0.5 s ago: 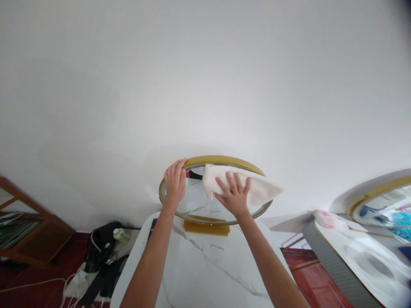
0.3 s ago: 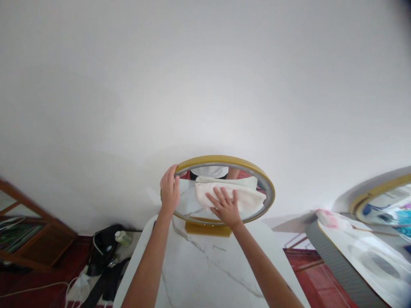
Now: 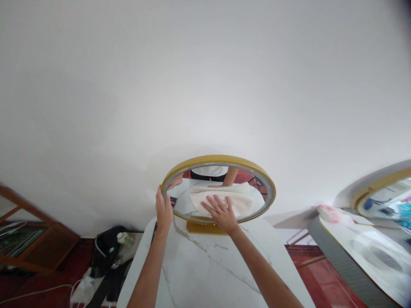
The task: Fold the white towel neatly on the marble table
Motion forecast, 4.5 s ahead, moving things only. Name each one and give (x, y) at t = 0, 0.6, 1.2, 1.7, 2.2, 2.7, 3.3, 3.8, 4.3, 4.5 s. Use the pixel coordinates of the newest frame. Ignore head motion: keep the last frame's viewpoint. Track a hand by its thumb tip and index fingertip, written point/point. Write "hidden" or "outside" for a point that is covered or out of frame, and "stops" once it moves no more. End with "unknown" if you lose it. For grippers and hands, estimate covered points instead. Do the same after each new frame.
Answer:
white towel: (222, 204) (201, 212) (195, 208) (195, 210) (221, 239) (215, 236) (214, 233) (206, 237) (249, 225) (253, 217)
left hand: (168, 195)/(160, 185) (162, 201)/(159, 191) (160, 202)/(159, 191) (160, 202)/(158, 191) (179, 221)/(175, 215) (190, 225)/(190, 220) (190, 225)/(190, 220) (190, 226)/(190, 220) (206, 229)/(208, 228) (235, 224)/(244, 220)
right hand: (212, 211)/(202, 204) (191, 216)/(181, 212) (187, 215)/(176, 209) (187, 216)/(176, 209) (215, 239)/(211, 225) (219, 231)/(220, 226) (220, 227)/(219, 226) (214, 228)/(214, 228) (254, 223)/(258, 222) (256, 218)/(265, 214)

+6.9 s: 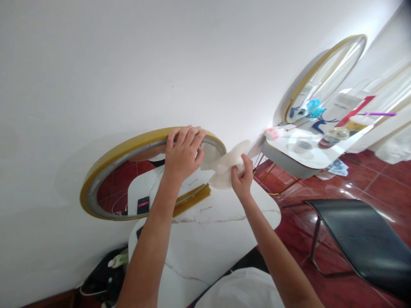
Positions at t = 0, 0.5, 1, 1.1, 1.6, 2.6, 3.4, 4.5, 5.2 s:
white towel: (230, 167) (219, 154) (220, 172) (221, 170) (218, 182) (206, 198) (191, 207) (181, 182) (159, 202)
left hand: (200, 148)/(209, 132) (200, 148)/(209, 132) (207, 157)/(220, 138) (211, 159)/(223, 141) (223, 162)/(231, 149) (178, 213)/(178, 210) (172, 212)/(171, 208) (140, 222)/(116, 224) (139, 220)/(117, 222)
right hand: (234, 168)/(240, 155) (224, 154)/(226, 142) (226, 168)/(228, 161) (227, 166)/(230, 158) (222, 175)/(224, 168) (208, 192)/(212, 182) (193, 203)/(196, 194) (178, 192)/(173, 183) (154, 215)/(141, 212)

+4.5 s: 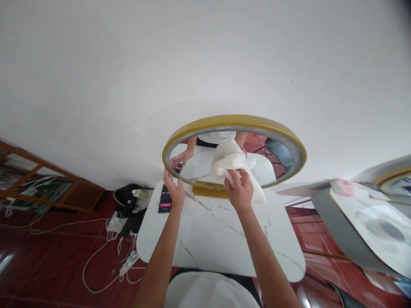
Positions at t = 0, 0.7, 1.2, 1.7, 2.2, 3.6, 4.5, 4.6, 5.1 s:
white towel: (236, 173) (203, 176) (207, 165) (224, 174) (234, 176) (255, 179) (242, 181) (240, 187) (258, 178)
left hand: (180, 180)/(166, 170) (180, 179)/(168, 169) (178, 177)/(167, 169) (183, 176)/(172, 163) (201, 177)/(206, 162) (221, 176)/(226, 171) (221, 175)/(225, 172) stops
right hand: (228, 179)/(228, 169) (195, 183)/(187, 174) (204, 176)/(199, 163) (222, 183)/(217, 173) (235, 185)/(233, 175) (259, 182)/(263, 173) (243, 188)/(243, 179) (240, 194)/(237, 185) (261, 183)/(264, 174)

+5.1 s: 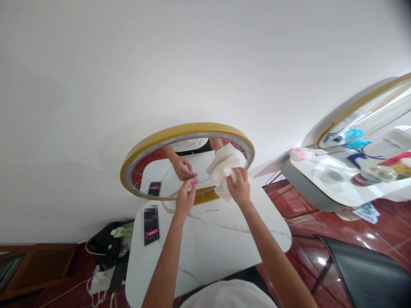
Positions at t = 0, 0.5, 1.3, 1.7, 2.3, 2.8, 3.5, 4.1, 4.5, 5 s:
white towel: (227, 173) (223, 192) (226, 190) (234, 181) (213, 229) (210, 250) (190, 247) (203, 255) (204, 250) (209, 250)
left hand: (195, 185)/(198, 180) (204, 190)/(208, 185) (208, 193)/(212, 188) (207, 194)/(210, 188) (206, 226)/(208, 220) (200, 247)/(198, 243) (181, 266)/(188, 244) (186, 251)/(181, 239) (184, 241)/(182, 236) (183, 243)/(187, 244)
right hand: (230, 177)/(230, 168) (228, 193)/(228, 184) (232, 192)/(231, 183) (239, 183)/(241, 174) (216, 226)/(211, 215) (217, 237)/(214, 228) (209, 273)/(203, 250) (220, 247)/(210, 233) (216, 261)/(210, 237) (225, 227)/(234, 215)

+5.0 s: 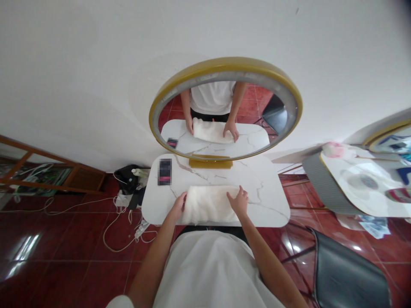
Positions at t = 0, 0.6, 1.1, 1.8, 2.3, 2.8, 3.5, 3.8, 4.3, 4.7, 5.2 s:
white towel: (211, 204) (214, 196) (210, 192) (209, 192) (208, 192) (217, 191) stops
left hand: (190, 192)/(192, 195) (199, 196)/(198, 190) (188, 214)/(192, 204) (186, 196)/(185, 192) (186, 192)/(185, 190) (207, 197)/(206, 185) (206, 209)/(210, 196) (209, 210)/(214, 199) (215, 209)/(215, 185) (216, 208)/(218, 186) (205, 212)/(211, 200)
right hand: (229, 192)/(240, 186) (233, 186)/(234, 186) (237, 211)/(234, 206) (221, 195)/(223, 183) (230, 194)/(233, 182) unknown

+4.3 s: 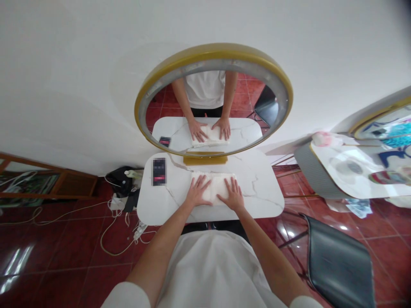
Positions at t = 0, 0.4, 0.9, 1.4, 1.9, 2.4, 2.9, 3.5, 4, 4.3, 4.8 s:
white towel: (214, 187) (215, 188) (214, 188) (214, 187) (212, 193) (211, 191) (208, 187) (207, 179) (208, 182) (208, 191) (210, 206)
left hand: (212, 205)/(211, 181) (213, 204)/(213, 182) (202, 209)/(208, 196) (196, 201)/(204, 195) (190, 180)/(195, 175) (206, 193)/(205, 182) (203, 187)/(203, 175) (202, 180)/(202, 169) (202, 183)/(202, 172) (202, 191)/(203, 181) (201, 209)/(203, 197)
right hand: (219, 194)/(225, 179) (219, 195)/(228, 179) (225, 205)/(223, 190) (233, 201)/(225, 195) (232, 184)/(232, 173) (209, 194)/(209, 181) (209, 193)/(210, 178) (207, 185)/(208, 171) (209, 187)/(209, 174) (210, 196)/(210, 183) (214, 214)/(212, 199)

